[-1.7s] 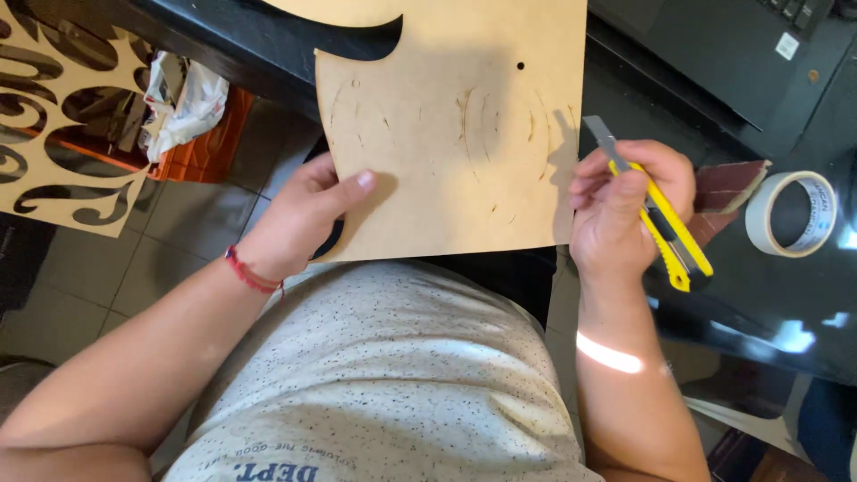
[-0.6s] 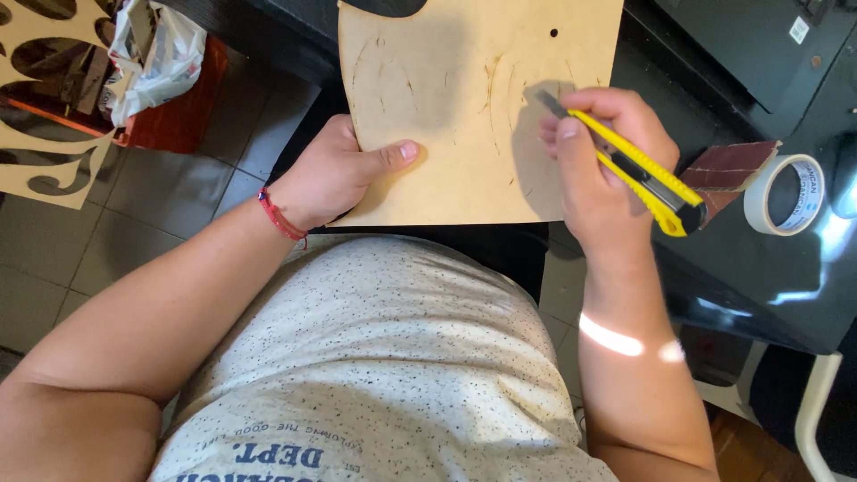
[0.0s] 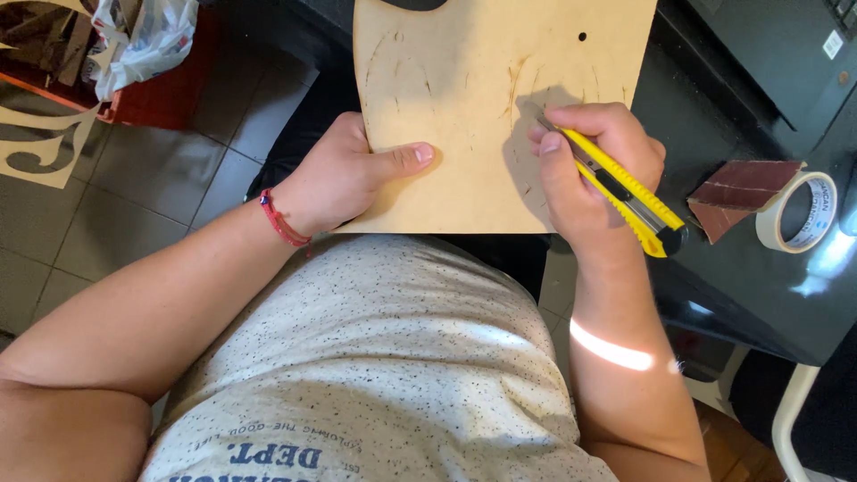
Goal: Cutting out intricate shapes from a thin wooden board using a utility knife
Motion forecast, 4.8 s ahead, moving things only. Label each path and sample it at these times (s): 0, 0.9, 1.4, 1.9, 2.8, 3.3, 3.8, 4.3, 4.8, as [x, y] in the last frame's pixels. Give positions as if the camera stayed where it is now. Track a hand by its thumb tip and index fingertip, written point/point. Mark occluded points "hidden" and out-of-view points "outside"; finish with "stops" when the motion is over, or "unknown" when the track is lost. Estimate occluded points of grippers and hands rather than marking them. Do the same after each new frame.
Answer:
thin wooden board with curved cutouts: [516, 40] [513, 43] [514, 38] [503, 45] [509, 118] [595, 130] [629, 110] [652, 108] [645, 133]
yellow utility knife: [617, 187] [597, 197] [603, 207] [704, 209] [725, 274] [842, 356] outside [850, 385] outside
left hand: [430, 158]/[445, 126] [431, 156]/[445, 127] [432, 157]/[448, 129] [411, 180]/[429, 147] [375, 261]/[399, 220] [420, 276]/[440, 221] [416, 251]/[445, 163] [410, 274]/[442, 210] [409, 281]/[447, 204]
right hand: [552, 128]/[555, 120] [537, 139]/[538, 130] [547, 145]/[551, 134] [695, 150]/[705, 135] [691, 210]/[694, 184] [817, 280]/[810, 197] [823, 322]/[835, 236] [813, 309]/[816, 234] [824, 353]/[834, 261]

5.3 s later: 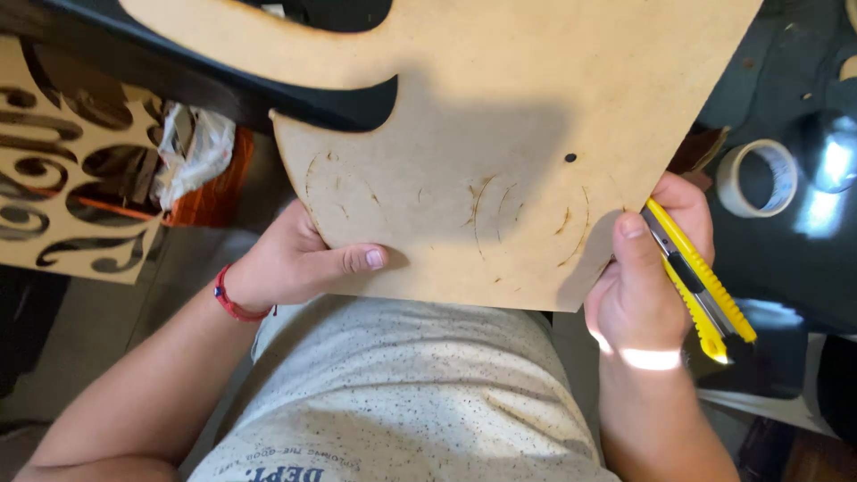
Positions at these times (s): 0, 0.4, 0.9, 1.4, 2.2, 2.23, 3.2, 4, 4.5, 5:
thin wooden board with curved cutouts: [493, 134] [465, 155] [442, 148] [426, 136] [419, 164] [418, 164] [428, 163] stops
yellow utility knife: [688, 273] [654, 251] [603, 182] [558, 106] [515, 234] [515, 236] [518, 254] [524, 264] [525, 270] [525, 258]
left hand: [379, 262]/[401, 247] [377, 262]/[398, 228] [375, 246]/[394, 212] [367, 230]/[386, 209] [378, 246]/[389, 233] [378, 245]/[389, 233] [386, 241]/[399, 235] [388, 247]/[400, 243] [388, 246]/[399, 238] [386, 244]/[398, 234]
right hand: [633, 228]/[642, 184] [616, 204]/[620, 165] [519, 181]/[528, 168] [496, 133]/[505, 126] [461, 197]/[470, 205] [461, 198]/[469, 208] [469, 212]/[485, 216] [475, 221]/[488, 223] [475, 225]/[488, 228] [475, 215]/[485, 223]

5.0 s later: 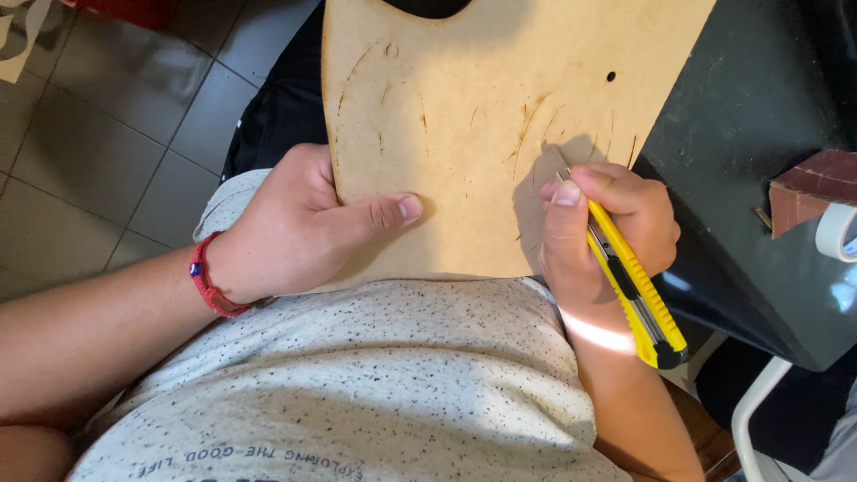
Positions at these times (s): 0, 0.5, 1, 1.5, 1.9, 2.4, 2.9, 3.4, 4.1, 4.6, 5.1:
thin wooden board with curved cutouts: [522, 70] [523, 69] [524, 72] [528, 79] [527, 80] [530, 81] [532, 84] [538, 87] [539, 80] [542, 15] outside
yellow utility knife: [625, 272] [612, 275] [609, 284] [602, 293] [599, 296] [596, 301] [597, 307] [601, 316] [603, 324] [744, 312] [840, 281]
left hand: [416, 209]/[434, 181] [415, 208]/[434, 179] [414, 211]/[434, 182] [417, 214]/[437, 183] [417, 213]/[437, 180] [418, 215]/[438, 183] [421, 215]/[439, 182] [422, 216]/[442, 184] [420, 211]/[440, 180] [394, 202]/[421, 161] [373, 182]/[406, 109]
right hand: [568, 182]/[571, 183] [560, 184]/[575, 184] [557, 195]/[558, 198] [557, 206]/[556, 216] [555, 208]/[556, 220] [562, 211]/[563, 222] [568, 214]/[568, 223] [568, 222]/[563, 236] [569, 227]/[566, 240] [676, 243]/[693, 214] [778, 210]/[835, 172]

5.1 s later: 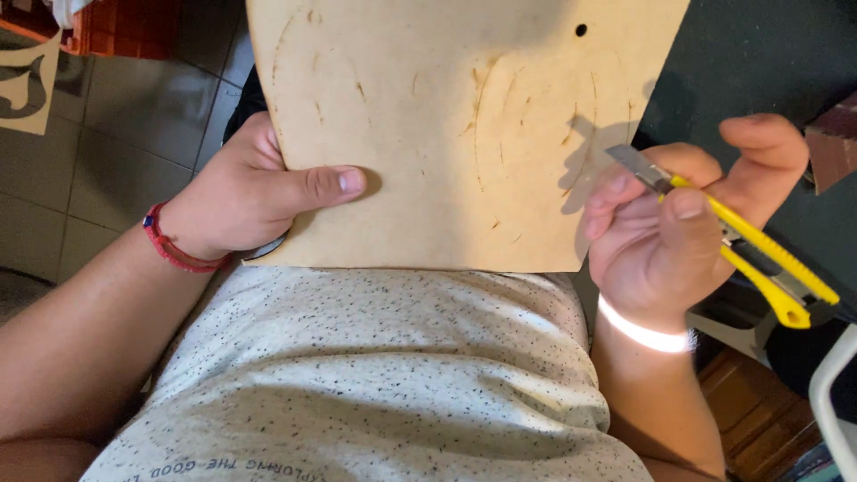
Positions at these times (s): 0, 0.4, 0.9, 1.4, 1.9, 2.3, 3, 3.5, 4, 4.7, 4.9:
thin wooden board with curved cutouts: [485, 37] [484, 37] [485, 27] [484, 24] [483, 36] [484, 39] [492, 41] [499, 38] [507, 36] stops
yellow utility knife: [739, 241] [734, 222] [740, 247] [717, 281] [640, 270] [626, 278] [599, 295] [589, 306] [600, 316] [601, 322] [606, 323]
left hand: [358, 184]/[386, 126] [359, 182]/[384, 123] [361, 186]/[385, 132] [362, 175]/[382, 123] [363, 181]/[389, 128] [364, 185]/[393, 143] [367, 188]/[395, 154] [372, 191]/[397, 157] stops
right hand: [683, 188]/[722, 158] [680, 175]/[694, 160] [720, 202]/[715, 176] [667, 230]/[679, 201] [553, 189]/[549, 177] [540, 197]/[542, 191] [540, 199]/[534, 208] [535, 216]/[538, 222] [540, 228]/[544, 230] [543, 247]/[551, 235] [545, 249]/[551, 234]

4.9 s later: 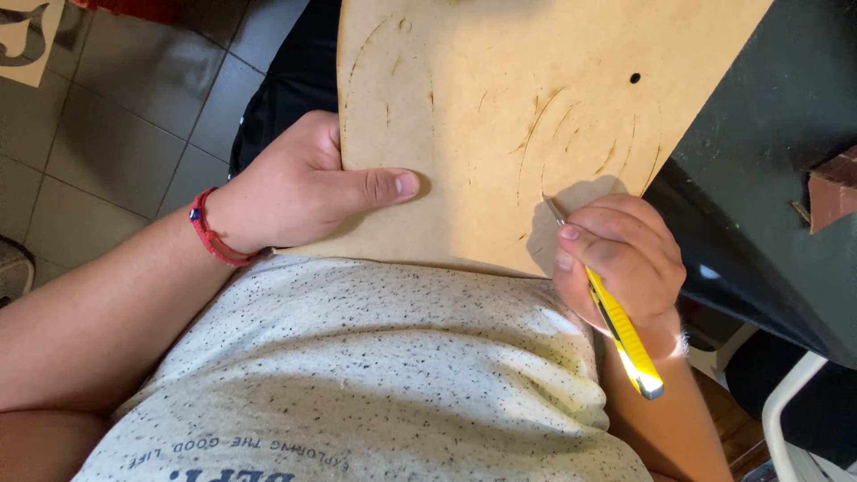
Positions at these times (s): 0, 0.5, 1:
thin wooden board with curved cutouts: [546, 64] [524, 77] [499, 114]
yellow utility knife: [616, 319] [726, 276] [666, 195]
left hand: [411, 190]/[432, 161] [401, 197]/[425, 175] [389, 222]/[407, 213]
right hand: [563, 249]/[566, 239] [729, 260]/[743, 215] [628, 187]/[642, 195]

